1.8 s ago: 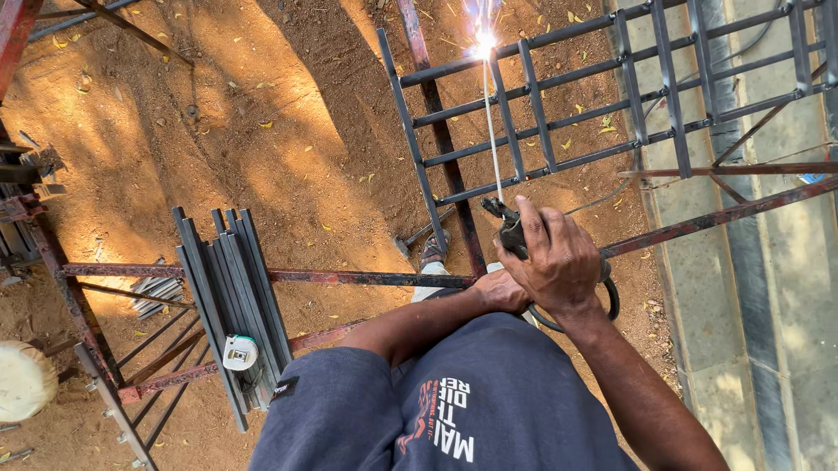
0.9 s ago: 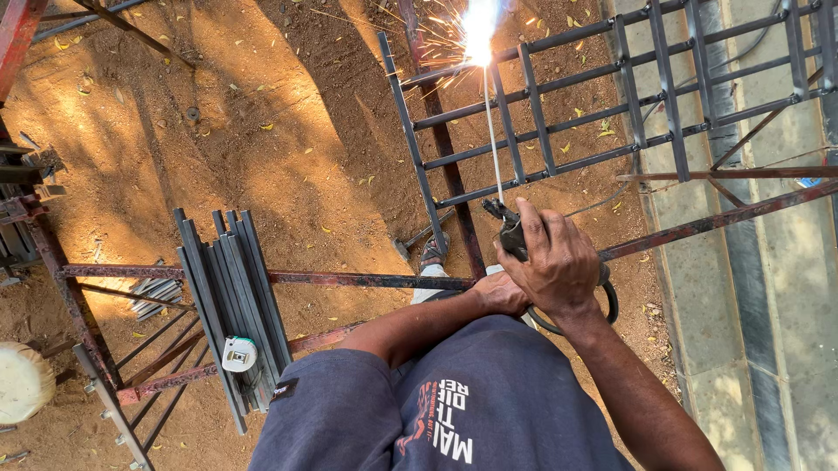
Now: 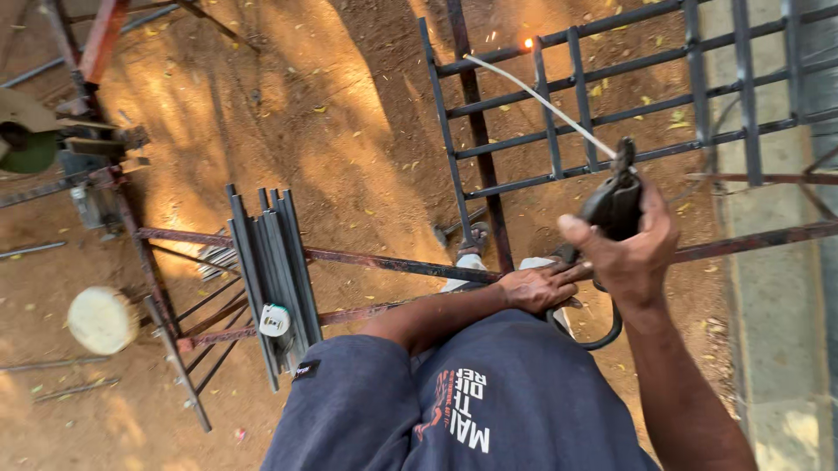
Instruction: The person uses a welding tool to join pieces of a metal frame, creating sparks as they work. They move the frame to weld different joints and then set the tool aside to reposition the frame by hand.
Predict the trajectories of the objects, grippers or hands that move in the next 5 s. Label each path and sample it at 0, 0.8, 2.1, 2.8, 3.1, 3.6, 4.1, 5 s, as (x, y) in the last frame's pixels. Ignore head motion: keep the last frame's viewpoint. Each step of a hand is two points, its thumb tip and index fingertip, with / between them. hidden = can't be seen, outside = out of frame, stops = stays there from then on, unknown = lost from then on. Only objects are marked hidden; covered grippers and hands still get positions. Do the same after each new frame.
black welding electrode holder: (613, 204) (709, 177) (701, 207) (703, 208) (707, 207) (714, 203) (717, 203) (760, 228)
left hand: (576, 308)/(573, 289) (636, 317)/(640, 296) (625, 326)/(634, 306) (623, 326)/(639, 306) (629, 325)/(649, 304) (631, 320)/(653, 302) (638, 321)/(653, 303) (655, 312)/(664, 297)
right hand: (562, 220)/(600, 196) (666, 194)/(689, 167) (657, 221)/(673, 203) (662, 224)/(681, 200) (665, 222)/(686, 199) (673, 223)/(691, 193) (677, 221)/(693, 196) (723, 248)/(744, 214)

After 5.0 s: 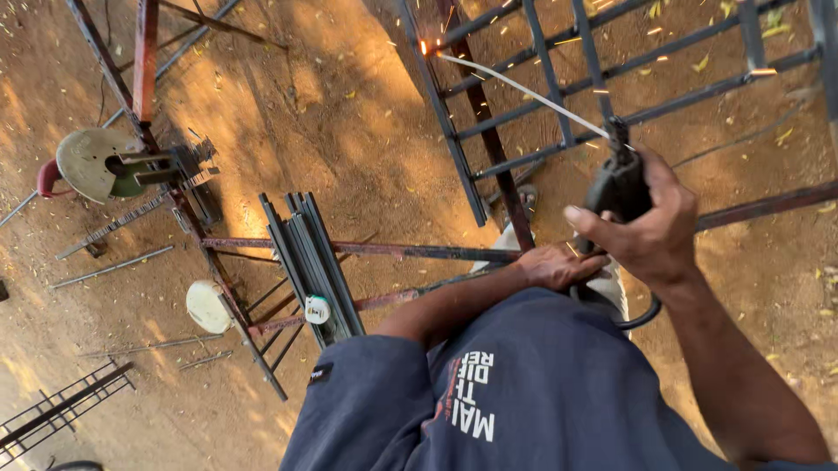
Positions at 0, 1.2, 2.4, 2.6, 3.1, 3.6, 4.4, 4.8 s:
black welding electrode holder: (618, 186) (642, 327) (621, 337) (620, 338) (615, 344) (611, 342) (641, 325) (652, 306)
left hand: (596, 273)/(611, 256) (589, 254)/(608, 213) (590, 259)/(610, 220) (589, 259)/(611, 220) (581, 257)/(602, 218) (583, 258)/(603, 218) stops
right hand: (576, 212)/(610, 172) (592, 328)/(630, 274) (573, 337)/(615, 281) (572, 338)/(613, 282) (565, 341)/(606, 286) (564, 338)/(606, 282) (580, 314)/(634, 254) (591, 295)/(641, 234)

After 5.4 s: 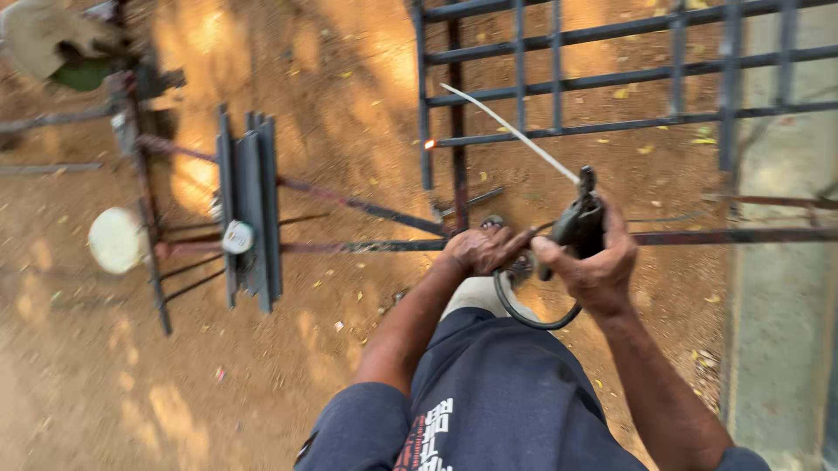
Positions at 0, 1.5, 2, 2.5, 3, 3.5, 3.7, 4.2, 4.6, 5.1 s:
black welding electrode holder: (581, 224) outside outside outside stops
metal grille frame with crossbars: (642, 68) (642, 68) (642, 68) (642, 68) (628, 57) (611, 58) (610, 58) (625, 44) (644, 28) outside
left hand: (516, 258)/(531, 224) (487, 220)/(483, 201) (499, 221)/(505, 195) (578, 141)/(580, 105) (557, 124)/(561, 101) (536, 126)/(540, 115) (525, 132)/(532, 123) (532, 127)/(542, 114) (531, 122)/(532, 122) outside
right hand: (546, 243)/(578, 204) outside outside (827, 122)/outside (771, 104)/(796, 62) (790, 90)/(794, 89) (785, 90)/(789, 90) (797, 68)/(789, 62) (807, 71)/(830, 78) outside

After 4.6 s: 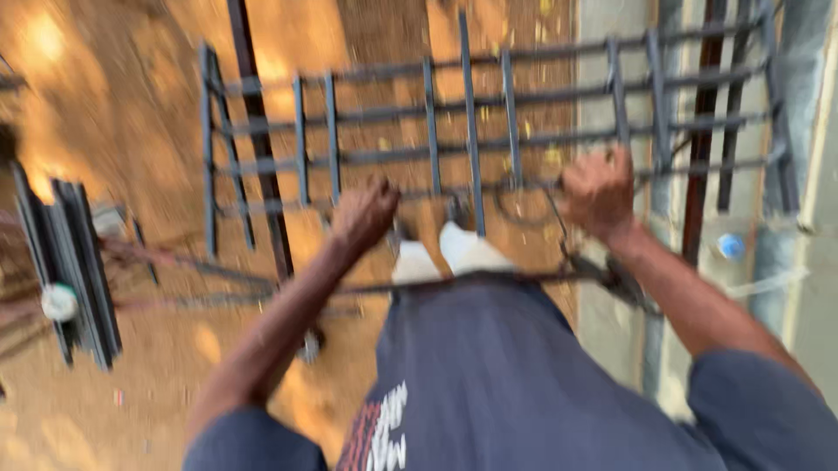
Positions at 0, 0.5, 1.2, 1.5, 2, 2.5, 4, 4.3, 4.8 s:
metal grille frame with crossbars: (471, 124) (477, 67) outside outside stops
left hand: (385, 205)/(387, 202) (355, 112)/(351, 115) outside (411, 157)/(396, 146) (421, 277)/(404, 277) (382, 296)/(368, 299) (381, 343)/(364, 339) (396, 339)/(377, 334) (413, 335)/(393, 330)
right hand: (560, 185)/(572, 192) (620, 84)/(635, 95) outside (519, 157)/(525, 109) (526, 230)/(523, 227) (502, 246)/(519, 249) (477, 323)/(489, 307) (491, 325)/(503, 308) (503, 314)/(514, 299)

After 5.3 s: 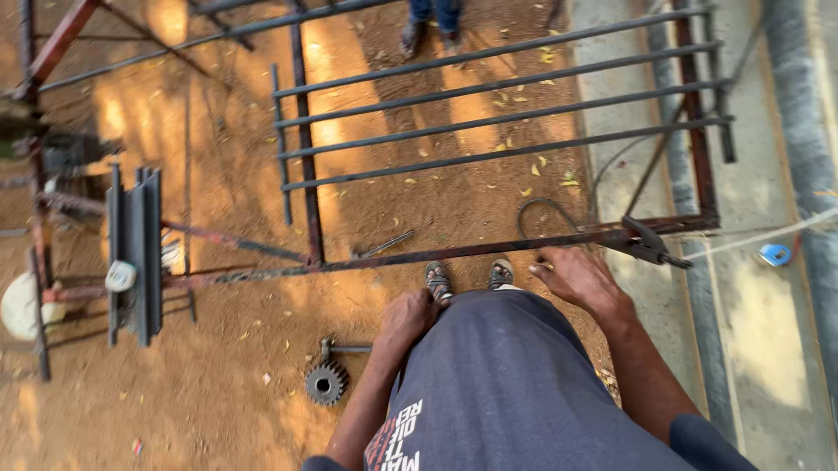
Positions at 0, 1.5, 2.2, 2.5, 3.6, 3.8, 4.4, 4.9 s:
metal grille frame with crossbars: (255, 13) (255, 13) (255, 13) (255, 13) (489, 112) (487, 117) (485, 93) (499, 61)
left hand: (447, 302)/(428, 306) (397, 198)/(420, 197) (450, 245)/(446, 246) (449, 239)/(442, 236) (433, 199)/(435, 189) (430, 197)/(429, 192) (410, 154)/(402, 170) (379, 53)/(361, 59)
right hand: (531, 270)/(541, 259) (572, 198)/(569, 190) (566, 212)/(571, 201) (566, 206)/(574, 191) (570, 172)/(569, 170) (567, 162)/(570, 171) (576, 117)/(593, 130) (645, 14)/(681, 16)

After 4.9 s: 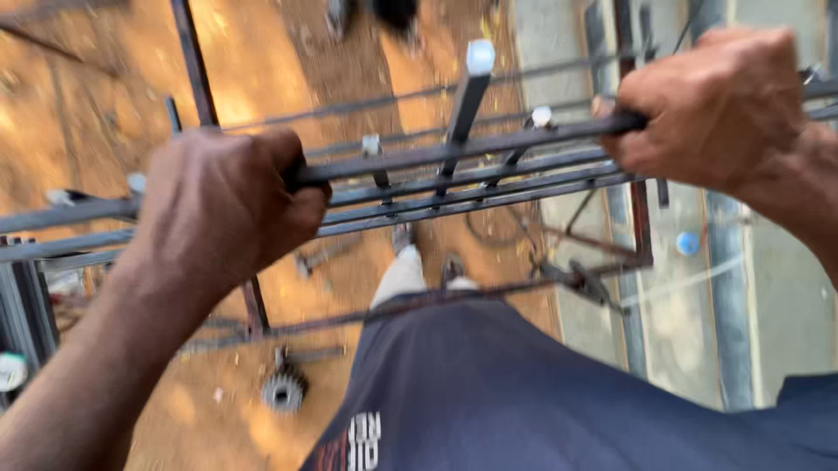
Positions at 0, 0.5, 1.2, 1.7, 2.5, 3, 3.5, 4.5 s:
black welding electrode holder: (585, 283) (585, 283) (585, 283) (585, 283) (599, 287) (519, 201) outside (257, 118)
metal grille frame with crossbars: (452, 164) (472, 198) (424, 135) (410, 124) stops
left hand: (306, 171)/(282, 173) (342, 229)/(324, 237) (356, 90)/(345, 94) (340, 177)/(277, 160) (319, 196)/(223, 190) (417, 280)/(409, 256) (509, 256)/(496, 272) (471, 255)/(463, 269)
right hand: (609, 119)/(645, 123) (587, 180)/(625, 175) (466, 64)/(486, 58) (506, 228)/(516, 241) (598, 251)/(592, 256) unknown

